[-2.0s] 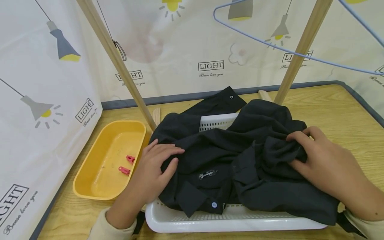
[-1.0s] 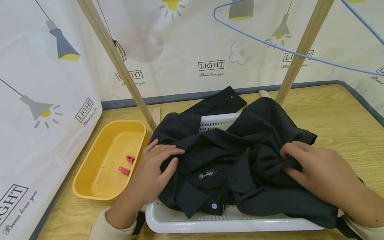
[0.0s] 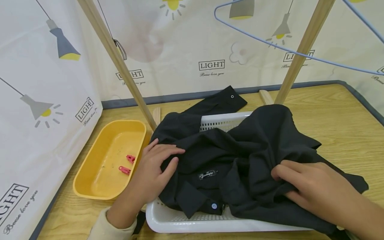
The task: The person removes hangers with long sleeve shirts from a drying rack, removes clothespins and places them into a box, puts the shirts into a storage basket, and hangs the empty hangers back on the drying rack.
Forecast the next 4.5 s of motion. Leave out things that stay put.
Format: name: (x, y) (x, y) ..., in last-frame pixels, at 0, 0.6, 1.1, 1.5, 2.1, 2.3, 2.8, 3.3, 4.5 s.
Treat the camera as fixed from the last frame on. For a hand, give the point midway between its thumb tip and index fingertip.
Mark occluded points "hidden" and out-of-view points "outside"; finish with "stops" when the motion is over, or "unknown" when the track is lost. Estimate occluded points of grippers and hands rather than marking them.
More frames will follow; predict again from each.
right hand: (271, 182) (268, 185) (264, 186) (271, 177) (280, 181) (277, 182) (262, 185) (256, 193) (254, 176)

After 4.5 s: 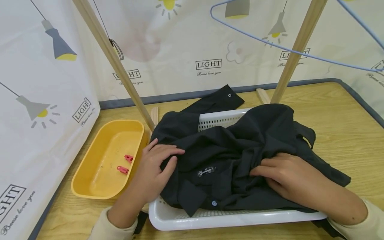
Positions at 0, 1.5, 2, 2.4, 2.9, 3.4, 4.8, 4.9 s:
right hand: (251, 174) (268, 139) (272, 143) (277, 144) (281, 143) (279, 142) stops

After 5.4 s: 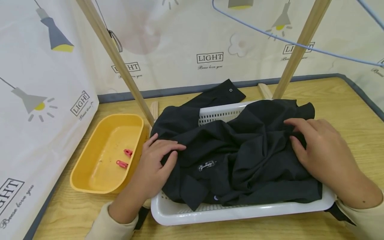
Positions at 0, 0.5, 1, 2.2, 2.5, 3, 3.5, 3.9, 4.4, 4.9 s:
left hand: (183, 148) (182, 148) (182, 148) (182, 149) (182, 148) (182, 148) (183, 148) (183, 149) (184, 146) (185, 121)
right hand: (284, 132) (274, 137) (264, 155) (288, 148) (283, 154) (265, 166) (276, 144) (271, 139) (268, 149) (267, 148)

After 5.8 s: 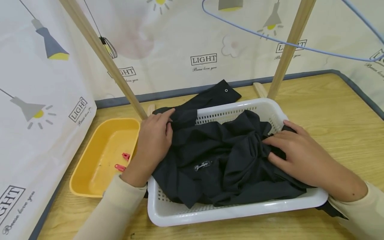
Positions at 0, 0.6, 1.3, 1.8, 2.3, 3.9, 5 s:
left hand: (175, 116) (177, 129) (178, 138) (178, 137) (176, 128) (175, 122) (182, 126)

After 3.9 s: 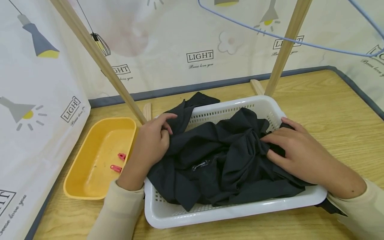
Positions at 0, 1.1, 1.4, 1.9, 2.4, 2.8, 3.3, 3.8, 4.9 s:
left hand: (172, 121) (178, 125) (177, 125) (175, 128) (172, 133) (172, 135) (171, 130) (174, 124) (174, 120)

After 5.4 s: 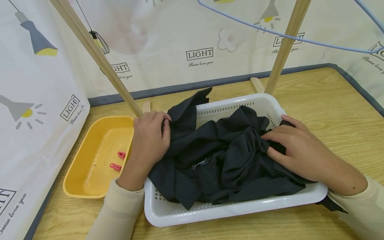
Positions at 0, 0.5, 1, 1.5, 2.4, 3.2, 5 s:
left hand: (171, 121) (171, 117) (177, 127) (174, 130) (172, 129) (173, 122) (180, 127)

